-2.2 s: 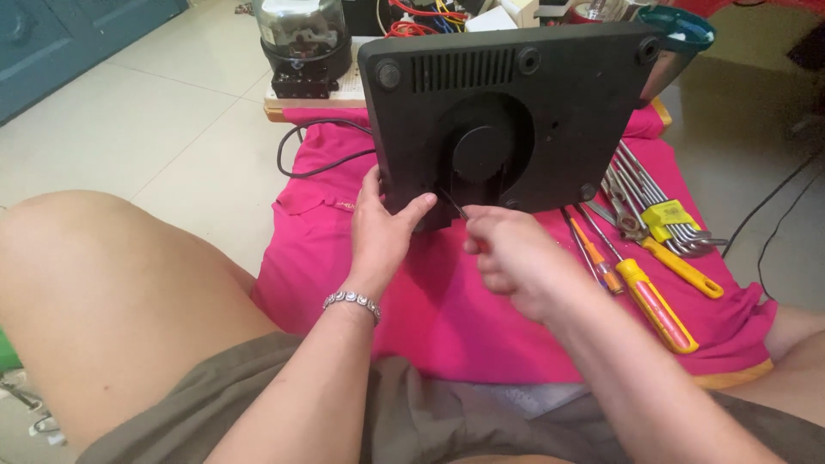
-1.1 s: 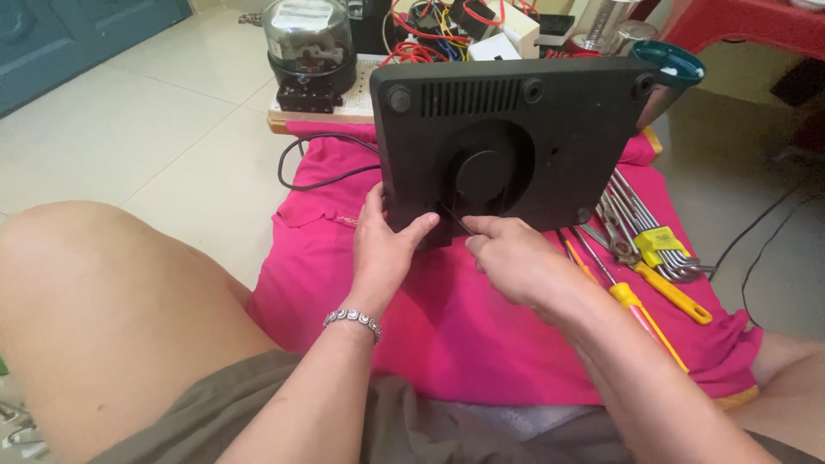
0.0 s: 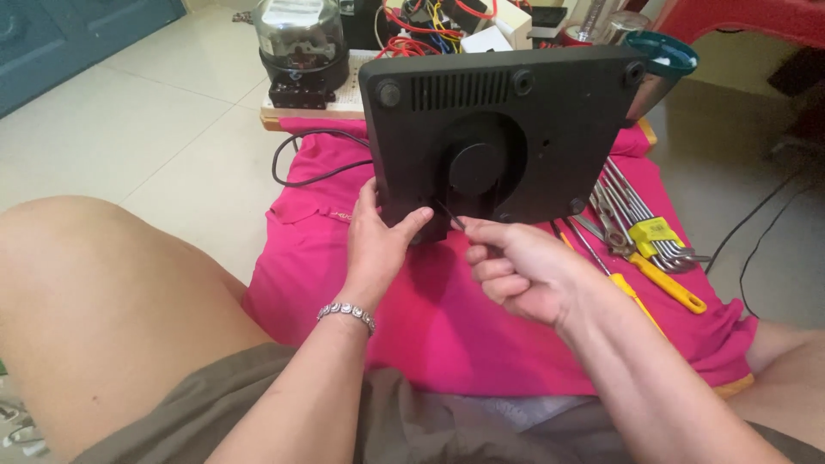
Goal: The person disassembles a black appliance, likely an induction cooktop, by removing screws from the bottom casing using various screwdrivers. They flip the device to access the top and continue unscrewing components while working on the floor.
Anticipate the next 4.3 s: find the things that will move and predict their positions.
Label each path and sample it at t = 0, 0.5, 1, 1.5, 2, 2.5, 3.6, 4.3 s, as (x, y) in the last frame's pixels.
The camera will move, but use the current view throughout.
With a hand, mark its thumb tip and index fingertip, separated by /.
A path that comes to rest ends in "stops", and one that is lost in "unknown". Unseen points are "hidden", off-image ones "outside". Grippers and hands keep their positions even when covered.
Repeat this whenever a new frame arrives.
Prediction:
right hand: (470, 229)/(455, 228) (471, 220)/(460, 216) (452, 242)/(459, 223) (468, 228)/(461, 221) (461, 243)/(450, 221) (455, 233)/(458, 222) (468, 223)/(453, 222) (463, 226)/(471, 213)

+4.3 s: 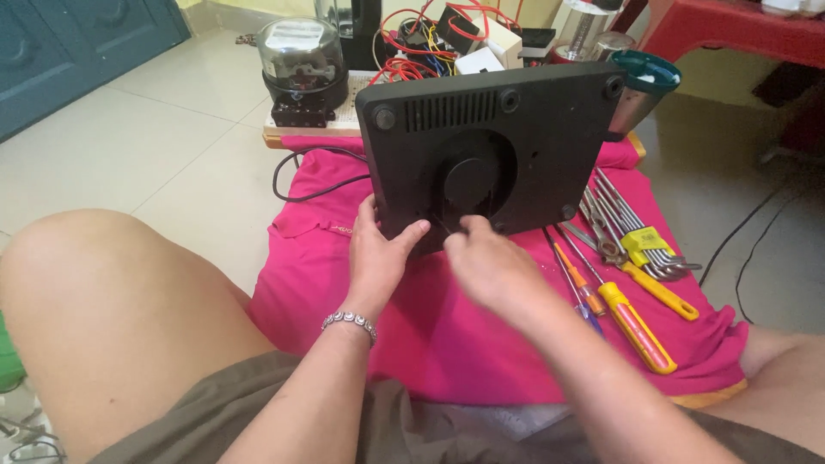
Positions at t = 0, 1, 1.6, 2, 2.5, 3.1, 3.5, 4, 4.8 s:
red-handled screwdriver: (446, 229) (451, 238) (456, 257) (452, 243) (491, 294) (504, 291) (543, 277) (538, 268) (527, 237)
left hand: (429, 222)/(382, 193) (429, 222)/(382, 191) (427, 220)/(378, 191) (411, 219)/(365, 205) (415, 221)/(376, 199) (416, 216)/(378, 198) stops
right hand: (458, 235)/(466, 224) (453, 257)/(449, 233) (453, 256)/(448, 228) (455, 259)/(451, 231) (504, 321)/(486, 289) (511, 316)/(492, 278) (544, 298)/(536, 266) (536, 271)/(534, 253) (524, 224)/(515, 216)

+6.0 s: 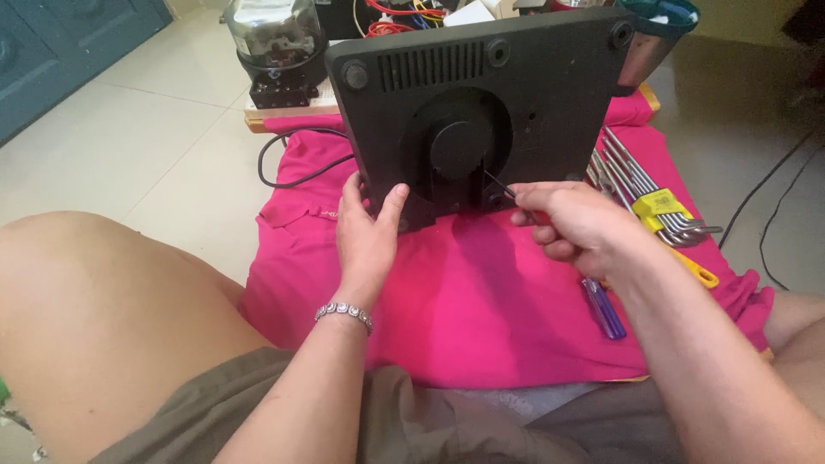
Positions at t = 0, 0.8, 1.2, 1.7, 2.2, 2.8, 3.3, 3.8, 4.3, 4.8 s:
red-handled screwdriver: (525, 208) (671, 220) (665, 206) (659, 159) (636, 176) (668, 206) (700, 216) (730, 219) (734, 250) (600, 210)
left hand: (404, 187)/(363, 175) (393, 183)/(352, 168) (391, 184)/(356, 165) (397, 186)/(361, 164) (395, 188)/(360, 165) (394, 187)/(359, 165) (397, 185)/(362, 163) (399, 186)/(363, 165) (397, 188)/(363, 166) (327, 135)/(365, 159)
right hand: (519, 194)/(509, 190) (628, 228)/(605, 197) (611, 204)/(587, 185) (621, 169)/(594, 184) (615, 190)/(595, 172) (637, 183)/(592, 174) (616, 183)/(588, 159) (645, 229)/(617, 180) (718, 261)/(710, 251) (623, 165)/(623, 151)

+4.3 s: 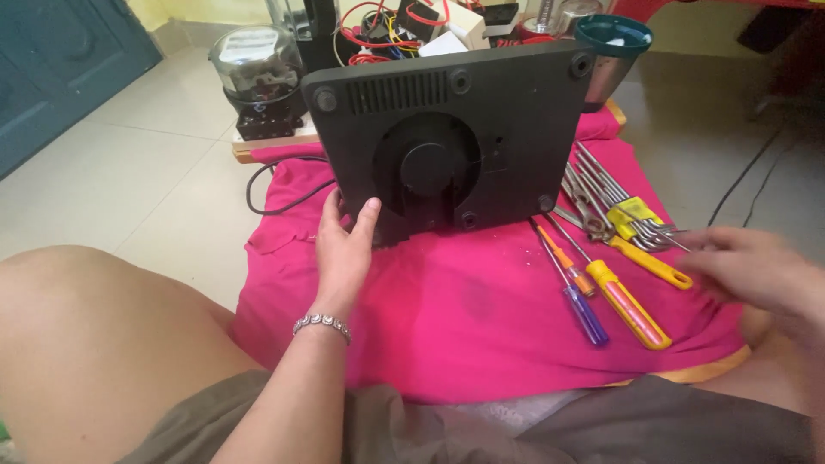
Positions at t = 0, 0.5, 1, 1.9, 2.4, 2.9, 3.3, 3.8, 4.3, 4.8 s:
black appliance base with control panel: (449, 142) (439, 143) (451, 145) (445, 223) (434, 237) (433, 251) (436, 251) (424, 248) (435, 246) (435, 246)
red-handled screwdriver: (683, 247) (544, 216) (544, 216) (544, 216) (544, 216) (544, 216) (544, 216) (587, 234) (596, 213) (631, 93)
left hand: (374, 208)/(342, 188) (301, 161)/(343, 181) (288, 157)/(337, 182) (315, 185)/(354, 185) (307, 193)/(328, 193) (325, 201)/(334, 194) (325, 206)/(322, 194) (300, 173)/(340, 188) (291, 163)/(327, 154) (418, 154)/(424, 143)
right hand: (687, 260)/(681, 251) (586, 174)/(586, 161) (578, 77)/(537, 122) (576, 213)/(550, 147) (544, 198)/(533, 192) (519, 203)/(507, 203) (515, 209)/(522, 202) (603, 257)/(613, 265) (621, 230)/(631, 234) (687, 72)/(680, 81)

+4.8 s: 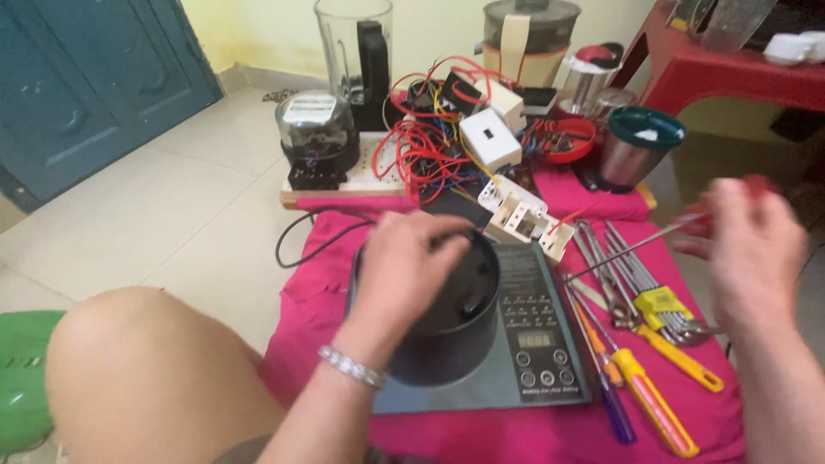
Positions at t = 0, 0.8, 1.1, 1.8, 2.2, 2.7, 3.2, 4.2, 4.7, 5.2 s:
red-handled screwdriver: (673, 228) (545, 115) (560, 69) (468, 33) (493, 132) (480, 140) (474, 145) (461, 113) (456, 62) (499, 16)
left hand: (458, 245)/(464, 233) (504, 234)/(510, 229) (460, 238)/(467, 233) (474, 263)/(483, 260) (478, 271)/(472, 268) (478, 268)/(478, 259) (481, 274)/(475, 268) (484, 273)/(482, 265) (494, 223)/(494, 207) (486, 228)/(491, 218)
right hand: (724, 186)/(718, 192) (526, 222)/(525, 229) (584, 149)/(576, 151) (505, 159)/(499, 155) (480, 253)/(483, 250) (483, 258)/(488, 253) (482, 261)/(479, 238) (482, 234)/(485, 237) (486, 203)/(476, 184) (516, 149)/(497, 140)

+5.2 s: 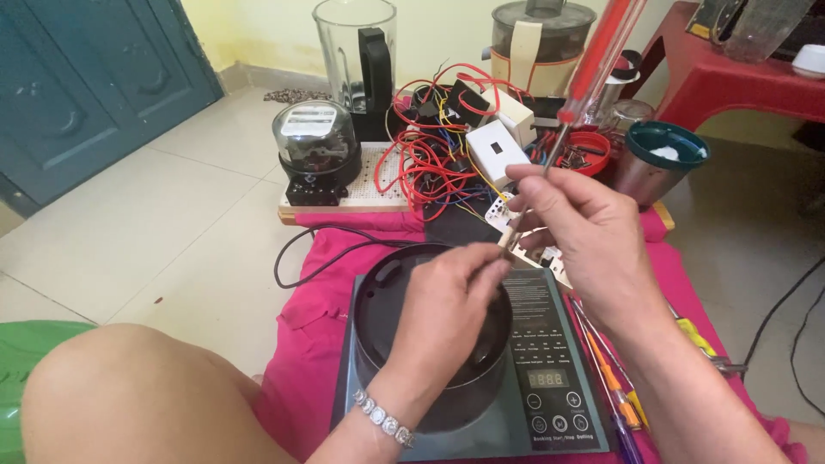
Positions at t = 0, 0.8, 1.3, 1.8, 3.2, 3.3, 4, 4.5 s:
red-handled screwdriver: (563, 131) (369, 193) (344, 233) (328, 271) (459, 184) (498, 226) (720, 347) (644, 384)
left hand: (499, 272)/(504, 259) (368, 286)/(376, 275) (381, 288)/(376, 277) (379, 298)/(370, 278) (405, 280)/(409, 278) (411, 285)/(416, 266) (346, 302)/(366, 323) (352, 318)/(353, 344)
right hand: (534, 187)/(512, 173) (381, 239)/(370, 231) (358, 267)/(375, 254) (362, 294)/(384, 281) (511, 137)/(506, 135) (559, 181)/(557, 171) (752, 341)/(740, 341) (631, 386)/(632, 365)

